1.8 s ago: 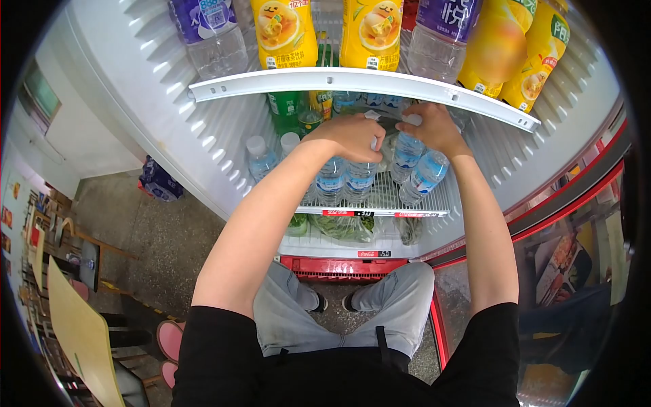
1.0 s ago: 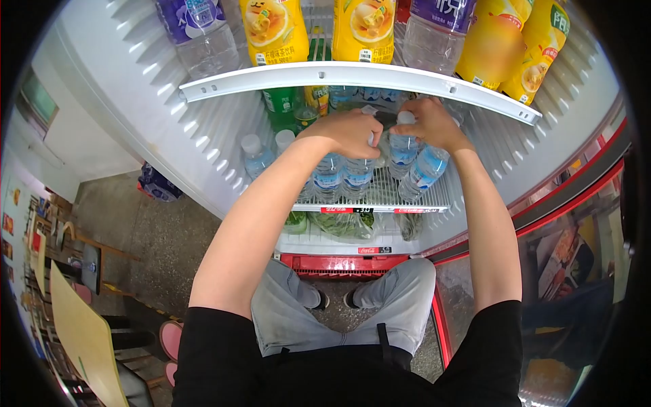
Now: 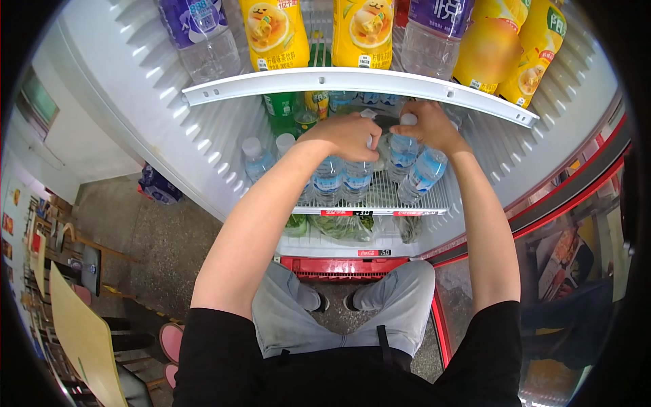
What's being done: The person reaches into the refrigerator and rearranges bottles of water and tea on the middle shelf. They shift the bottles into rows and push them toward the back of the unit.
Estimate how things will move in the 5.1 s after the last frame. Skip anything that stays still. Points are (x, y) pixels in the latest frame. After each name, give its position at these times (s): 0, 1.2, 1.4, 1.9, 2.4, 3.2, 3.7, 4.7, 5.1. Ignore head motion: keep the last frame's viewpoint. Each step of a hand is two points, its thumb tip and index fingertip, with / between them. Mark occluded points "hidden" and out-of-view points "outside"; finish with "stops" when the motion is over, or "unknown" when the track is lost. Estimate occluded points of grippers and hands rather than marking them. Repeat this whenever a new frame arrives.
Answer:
small water bottle with blue label and white cap: (402, 154) (402, 152) (403, 152) (404, 153) (397, 159) (390, 167) (388, 172) stops
right hand: (394, 132)/(406, 120) (397, 127)/(408, 114) (398, 127)/(408, 112) (405, 125)/(412, 110) (399, 130)/(408, 125) (388, 139)/(405, 141) (385, 147)/(405, 149) (389, 146)/(407, 149) (376, 137)/(411, 151)

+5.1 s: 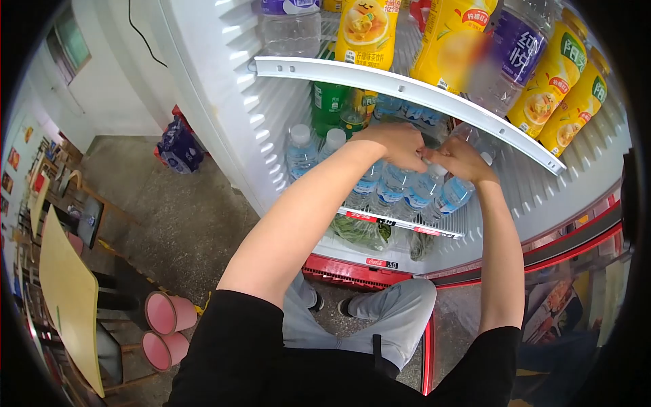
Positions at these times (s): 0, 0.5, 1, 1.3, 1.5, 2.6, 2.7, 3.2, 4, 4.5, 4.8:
left hand: (417, 170)/(410, 162) (423, 172)/(411, 163) (369, 114)/(350, 129) (362, 130)/(343, 148) (357, 135)/(343, 148) (361, 135)/(345, 134) (362, 136)/(347, 134) (363, 139)/(347, 139) stops
right hand: (421, 153)/(448, 173) (432, 136)/(441, 159) (435, 137)/(446, 165) (435, 135)/(444, 162) (436, 135)/(444, 162) (468, 125)/(472, 130) (482, 131)/(488, 130) (463, 171)/(476, 172) (500, 193)/(503, 209) outside outside

